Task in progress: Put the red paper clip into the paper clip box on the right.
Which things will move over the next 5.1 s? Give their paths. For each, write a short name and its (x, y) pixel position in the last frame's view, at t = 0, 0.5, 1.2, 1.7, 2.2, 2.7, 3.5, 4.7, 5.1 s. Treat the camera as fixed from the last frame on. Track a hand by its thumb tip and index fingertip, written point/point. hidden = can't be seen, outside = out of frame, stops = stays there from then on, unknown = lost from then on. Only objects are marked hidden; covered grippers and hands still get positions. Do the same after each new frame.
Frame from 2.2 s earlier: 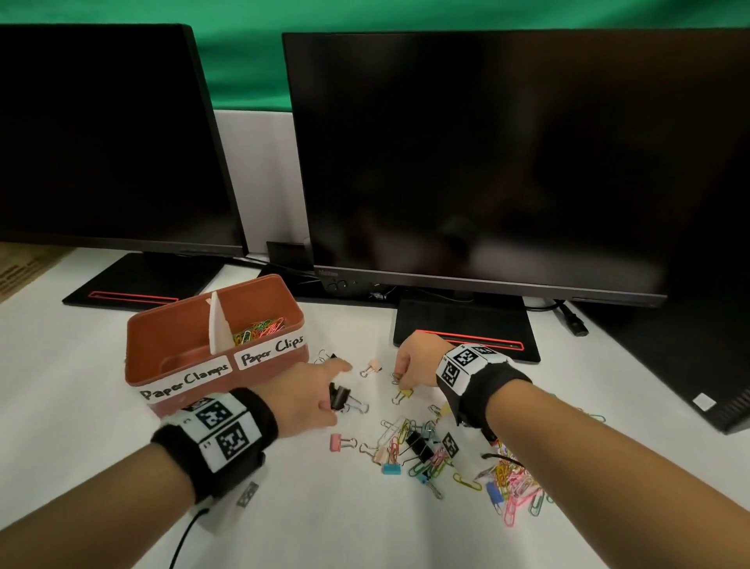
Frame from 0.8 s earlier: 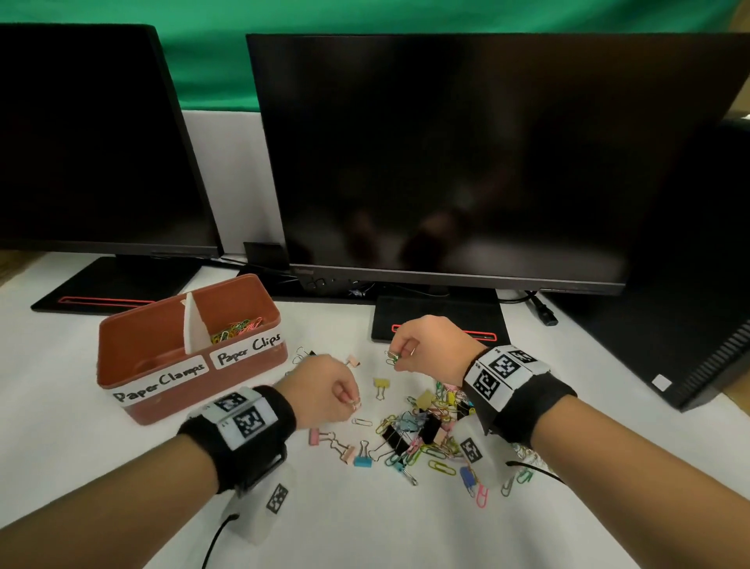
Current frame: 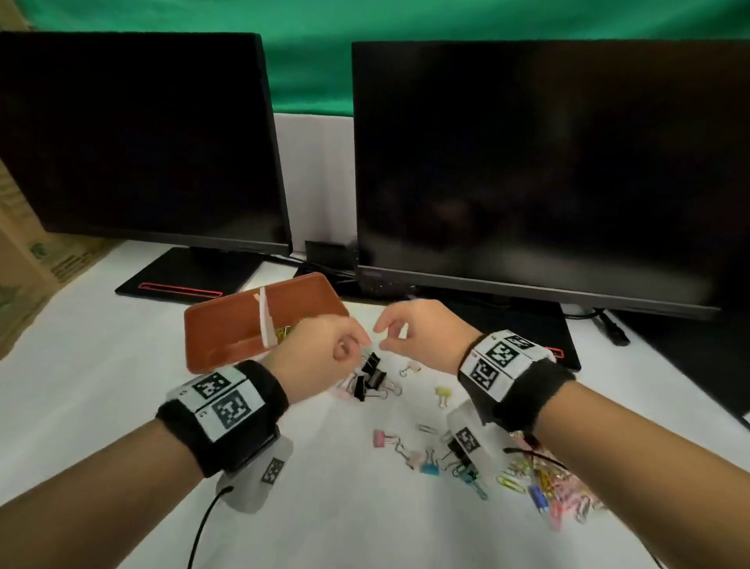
black binder clip: (465, 447) (465, 446) (467, 384) stops
red and yellow paper clips: hidden hidden hidden hidden hidden hidden (491, 459) (394, 312) hidden
green paper clip: hidden hidden hidden (455, 465) (455, 465) (455, 465) (463, 461) (329, 292) hidden
left hand: (361, 351)/(373, 343) (433, 415)/(432, 415) (457, 434)/(451, 440) (449, 421)/(453, 419) (448, 424)/(446, 422) (462, 426)/(462, 426) (470, 463)/(466, 451) (328, 292)/(328, 295) (303, 302)/(311, 284)
right hand: (378, 343)/(373, 331) (466, 463)/(444, 435) (486, 444)/(473, 425) (483, 460)/(481, 446) (497, 433)/(496, 435) (515, 476)/(509, 453) (495, 451)/(484, 434) (396, 309)/(393, 310) (318, 304)/(315, 296)

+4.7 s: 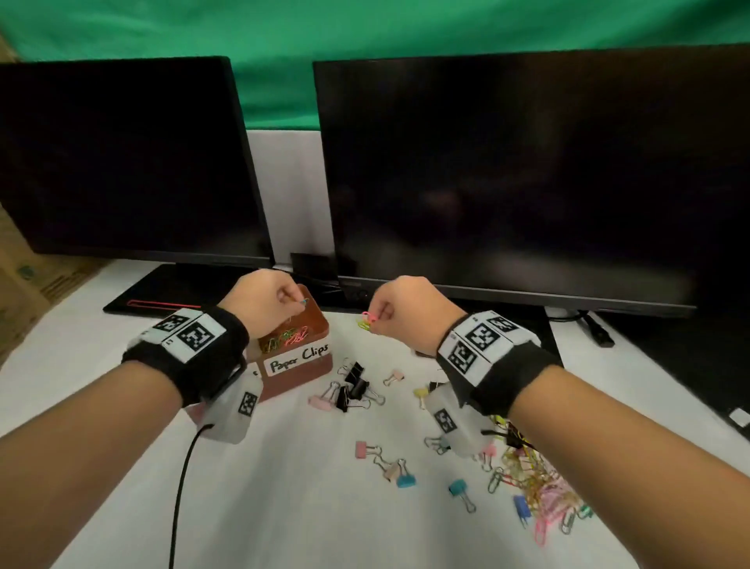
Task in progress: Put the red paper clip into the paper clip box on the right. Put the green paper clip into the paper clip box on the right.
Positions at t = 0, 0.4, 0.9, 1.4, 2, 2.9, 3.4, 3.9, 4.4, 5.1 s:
green paper clip: hidden hidden hidden hidden hidden hidden hidden hidden (484, 423) (509, 387)
left hand: (302, 304)/(302, 306) (279, 314)/(289, 296) (458, 438)/(446, 406) (432, 429)/(432, 408) (452, 440)/(473, 412) (471, 426)/(469, 425) (448, 426)/(449, 430) (450, 421)/(451, 422) (459, 409)/(460, 402) (472, 402)/(475, 410)
right hand: (367, 318)/(366, 318) (294, 315)/(293, 308) (495, 461)/(479, 453) (492, 463)/(491, 462) (510, 437)/(510, 431) (490, 405)/(486, 402) (488, 422)/(483, 415) (492, 425)/(479, 400) (488, 427)/(481, 414) (511, 390)/(504, 379)

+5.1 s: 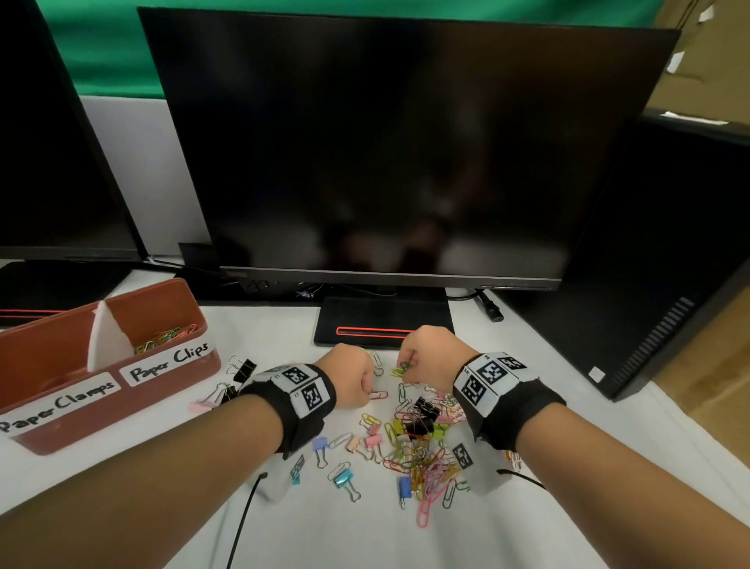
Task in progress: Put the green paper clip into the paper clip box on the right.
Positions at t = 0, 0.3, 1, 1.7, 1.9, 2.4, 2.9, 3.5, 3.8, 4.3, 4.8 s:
black binder clip: hidden hidden hidden (315, 384) (299, 375) (295, 377) stops
pink paper clip: (377, 395) (353, 374) hidden hidden hidden hidden hidden hidden hidden hidden hidden
left hand: (367, 388)/(369, 396) (350, 373)/(347, 375) (129, 312)/(148, 292) (316, 388)/(324, 383) (304, 376)/(314, 365) (338, 385)/(340, 389) (346, 418)/(347, 421) (346, 419)/(351, 419) (375, 406)/(382, 392) (371, 404)/(370, 404) (355, 401)/(353, 403)
right hand: (402, 373)/(398, 362) (410, 363)/(405, 357) (151, 322)/(158, 303) (384, 355)/(380, 353) (378, 356)/(380, 352) (393, 346)/(392, 342) (410, 389)/(397, 373) (416, 382)/(401, 370) (418, 370)/(398, 353) (414, 379)/(410, 378) (393, 409)/(391, 408)

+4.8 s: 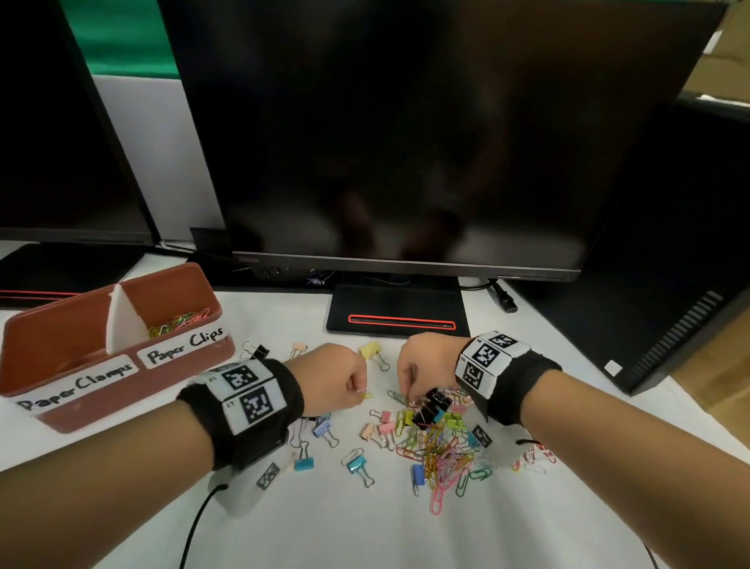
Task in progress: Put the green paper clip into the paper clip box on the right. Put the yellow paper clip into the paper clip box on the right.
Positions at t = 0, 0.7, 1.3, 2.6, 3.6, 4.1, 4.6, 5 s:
black binder clip: hidden hidden hidden hidden (455, 422) (404, 397) stops
left hand: (368, 388)/(366, 391) (358, 445)/(359, 433) (356, 433)/(358, 425) (160, 295)/(173, 285) (370, 465)/(387, 467) (402, 416)/(388, 403) (385, 413)/(390, 412) (385, 409)/(386, 408)
right hand: (406, 398)/(403, 396) (409, 405)/(401, 397) (399, 372)/(395, 365) (189, 298)/(185, 289) (427, 373)/(426, 370) (433, 392)/(430, 388) (436, 388)/(428, 376) (446, 377)/(444, 366)

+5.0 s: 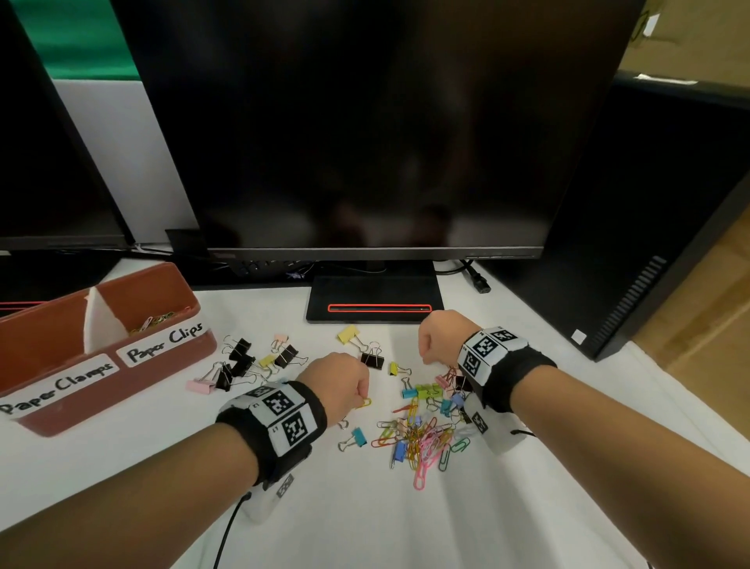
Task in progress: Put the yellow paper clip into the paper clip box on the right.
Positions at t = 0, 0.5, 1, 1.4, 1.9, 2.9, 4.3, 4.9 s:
yellow paper clip: (366, 401) (376, 422) (387, 444) (384, 442) (382, 435) (389, 423) (308, 353) hidden
black binder clip: hidden (435, 340) (396, 324) (399, 370) (399, 370) (399, 370) (399, 370) hidden
left hand: (365, 389)/(367, 389) (388, 418)/(394, 410) (385, 439)/(387, 437) (381, 432)/(384, 430) (379, 428)/(377, 427) (381, 411)/(382, 410) (305, 355)/(306, 355) (170, 301)/(184, 283)
right hand: (424, 356)/(422, 347) (440, 343)/(431, 319) (397, 314)/(395, 312) (443, 363)/(426, 337) (427, 362)/(419, 358) (466, 331)/(463, 331) (360, 291)/(353, 293) (181, 279)/(181, 278)

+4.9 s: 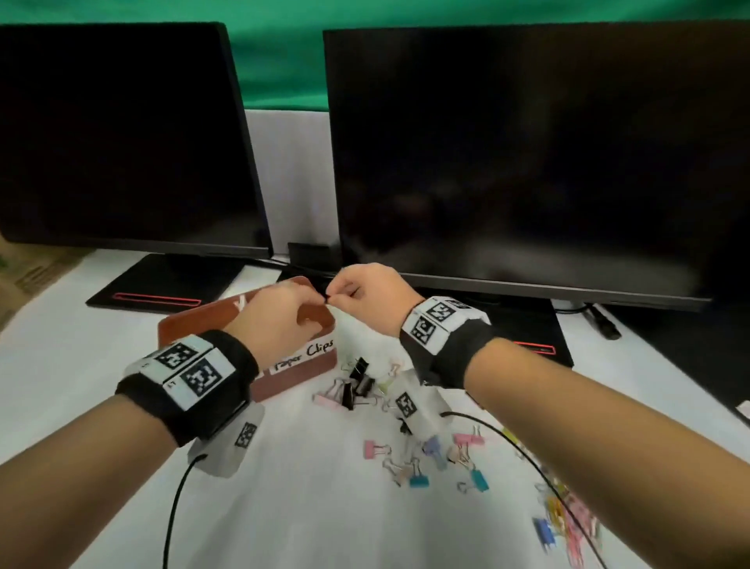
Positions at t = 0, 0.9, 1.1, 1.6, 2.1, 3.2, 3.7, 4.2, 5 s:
yellow and pink paper clips: hidden hidden hidden (517, 449) (523, 442) (538, 451) (516, 440) (322, 307) hidden
yellow and pink paper clips: hidden hidden hidden hidden hidden (578, 493) (567, 441) (404, 317) hidden
left hand: (324, 319)/(332, 302) (550, 456)/(558, 439) (534, 438)/(550, 426) (513, 439)/(512, 437) (519, 432)/(522, 423) (540, 451)/(531, 436) (519, 444)/(510, 431) (324, 313)/(313, 324) (442, 402)/(431, 401)
right hand: (333, 298)/(330, 296) (585, 400)/(569, 396) (581, 397)/(577, 399) (538, 426)/(528, 420) (546, 406)/(535, 404) (582, 498)/(566, 488) (569, 448)/(561, 438) (396, 321)/(402, 317) (482, 386)/(472, 377)

